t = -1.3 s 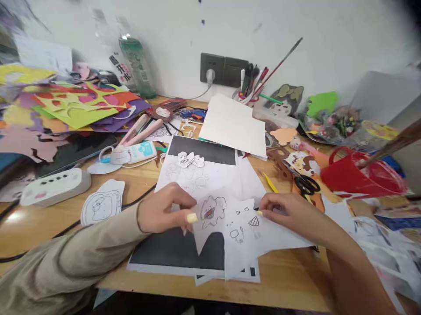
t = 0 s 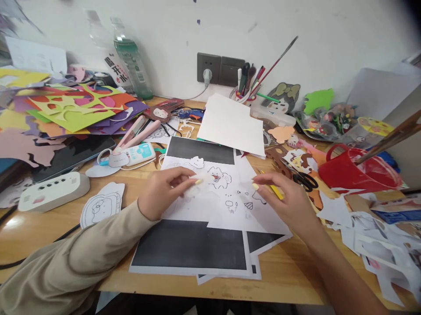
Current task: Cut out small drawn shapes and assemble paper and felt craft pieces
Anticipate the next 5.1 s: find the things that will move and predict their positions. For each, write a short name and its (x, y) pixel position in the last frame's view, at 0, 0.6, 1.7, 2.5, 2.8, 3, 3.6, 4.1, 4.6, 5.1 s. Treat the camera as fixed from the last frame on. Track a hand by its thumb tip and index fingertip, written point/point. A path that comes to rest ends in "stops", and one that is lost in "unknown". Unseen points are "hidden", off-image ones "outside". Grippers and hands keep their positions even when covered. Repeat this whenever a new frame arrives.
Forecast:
white paper sheet with cartoon doodles: (238, 199) (231, 196) (252, 182) (253, 195) (265, 197) stops
wavy paper cutout with drawn teeth: hidden hidden (182, 159) (189, 172) (194, 182) (197, 180) (224, 181) (232, 183) (229, 187) (227, 186)
left hand: (198, 180)/(195, 177) (196, 179)/(196, 168) (179, 157)/(178, 165) (188, 170)/(188, 161) (192, 173)/(191, 176) (193, 174)/(194, 177) (192, 190)/(191, 190) (185, 187)/(192, 186) (142, 161)/(143, 170) (180, 164)/(183, 153)
right hand: (259, 186)/(255, 182) (238, 195)/(232, 191) (234, 200)/(229, 182) (223, 167)/(216, 164) (199, 177)/(199, 174) (202, 173)/(204, 176) (230, 179)/(232, 180) (239, 180)/(240, 182) (235, 184)/(234, 181) (259, 151)/(255, 147)

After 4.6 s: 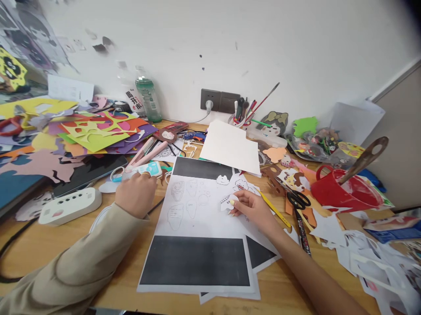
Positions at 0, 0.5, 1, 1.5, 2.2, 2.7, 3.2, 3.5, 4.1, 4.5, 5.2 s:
wavy paper cutout with drawn teeth: (228, 204) (226, 203) (226, 203) (226, 203) (226, 203) (226, 203) (225, 203) (223, 208) (217, 214) (216, 217) (215, 217)
blank white sheet with notched corner: (230, 147) (229, 147) (202, 152) (203, 153) (208, 150) stops
thin white tape roll: hidden hidden (252, 157) (264, 143) (296, 199) (300, 201) stops
left hand: (153, 180)/(152, 187) (186, 183)/(187, 173) (196, 181)/(203, 175) (194, 181)/(200, 175) (196, 187)/(207, 176) (209, 210)/(215, 193) (205, 211)/(212, 202) (211, 213)/(213, 201) (214, 212)/(212, 221) (213, 215)/(212, 220) (215, 229)/(223, 223)
right hand: (233, 201)/(232, 198) (253, 171)/(250, 167) (228, 180)/(224, 178) (269, 151)/(265, 150) (299, 207)/(298, 204) (266, 204)/(265, 205) (229, 206)/(227, 198) (224, 209)/(228, 207) (221, 220)/(218, 211) (217, 224)/(215, 211) (218, 225)/(215, 211)

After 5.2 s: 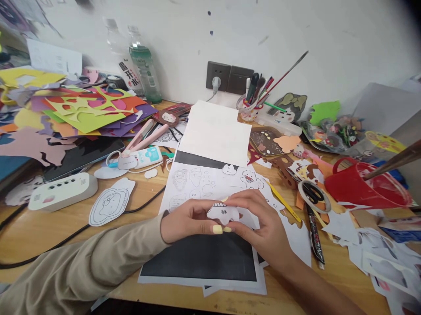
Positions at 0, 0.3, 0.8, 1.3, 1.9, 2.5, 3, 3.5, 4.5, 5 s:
wavy paper cutout with drawn teeth: (224, 213) (229, 203) (230, 190) (229, 194) (227, 193) stops
small cloud-shaped paper cutout: (229, 169) (229, 169) (229, 169) (229, 169) (229, 169) (229, 169) (230, 173) (228, 172) (213, 187) (215, 186)
tiny striped paper cutout: (151, 173) (151, 173) (151, 173) (178, 189) (220, 213) (248, 184) (245, 188) (248, 191) (247, 198) (246, 201)
left hand: (225, 228)/(233, 220) (215, 197)/(224, 211) (152, 178)/(145, 177) (153, 177)/(147, 178) (219, 209)/(216, 217) (225, 179)/(223, 170) (228, 174)/(227, 169) (225, 170)/(225, 167) (214, 190)/(210, 181) (215, 189)/(213, 188)
right hand: (229, 222)/(224, 206) (232, 211)/(230, 198) (233, 195)/(233, 186) (242, 192)/(240, 185) (228, 209)/(226, 210) (255, 186)/(254, 186) (254, 187)/(250, 183) (253, 193)/(250, 191) (238, 205)/(240, 206) (235, 200)/(236, 198)

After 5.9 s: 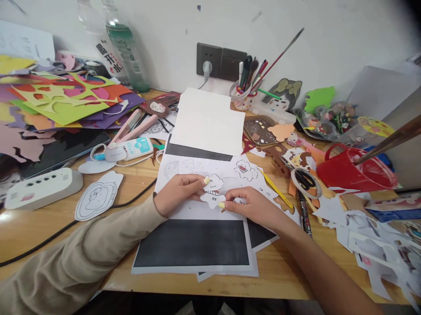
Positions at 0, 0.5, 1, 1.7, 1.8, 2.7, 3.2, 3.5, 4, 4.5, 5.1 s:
wavy paper cutout with drawn teeth: (213, 199) (213, 206) (213, 205) (216, 207) (216, 207) (215, 208) (215, 206) (214, 204) stops
small cloud-shaped paper cutout: (213, 182) (216, 191) (216, 193) (217, 193) (217, 193) (215, 189) (214, 189) (214, 187) stops
left hand: (209, 181)/(211, 188) (212, 188)/(213, 193) (213, 192)/(218, 189) (216, 197)/(217, 197) (216, 197)/(217, 199) (214, 192)/(213, 194) (213, 191)/(212, 193) (212, 189)/(211, 191) (210, 185)/(210, 191) (212, 189)/(212, 194) (212, 192)/(211, 188)
right hand: (225, 203)/(226, 212) (224, 209)/(228, 218) (226, 208)/(228, 217) (227, 195)/(228, 204) (227, 195)/(228, 204) (226, 203)/(225, 209) stops

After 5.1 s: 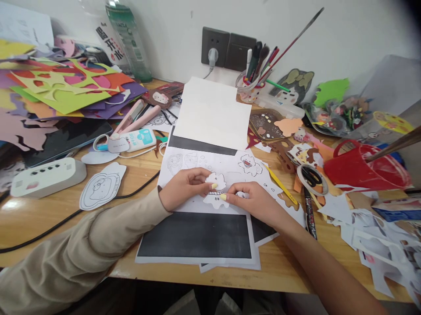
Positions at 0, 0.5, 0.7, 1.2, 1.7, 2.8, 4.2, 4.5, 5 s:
left hand: (216, 186)/(216, 182) (218, 184)/(214, 188) (217, 182)/(214, 188) (218, 186)/(215, 189) (218, 185)/(216, 188) (215, 180)/(212, 182) (215, 180)/(212, 185) (213, 174)/(209, 187) (212, 175)/(211, 175)
right hand: (227, 195)/(229, 204) (227, 195)/(228, 203) (227, 195)/(228, 203) (227, 193)/(230, 201) (227, 193)/(229, 201) (234, 182)/(226, 173) (229, 192)/(225, 180) stops

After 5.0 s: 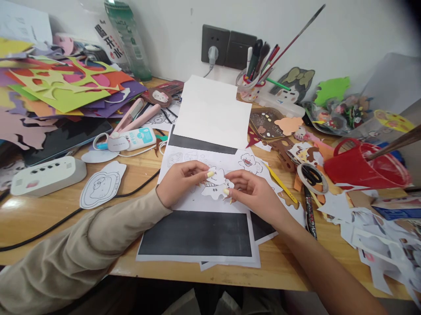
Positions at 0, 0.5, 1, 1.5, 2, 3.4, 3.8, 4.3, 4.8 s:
right hand: (230, 191)/(225, 179) (230, 189)/(225, 178) (230, 189)/(226, 178) (230, 189)/(226, 176) (231, 189)/(228, 175) stops

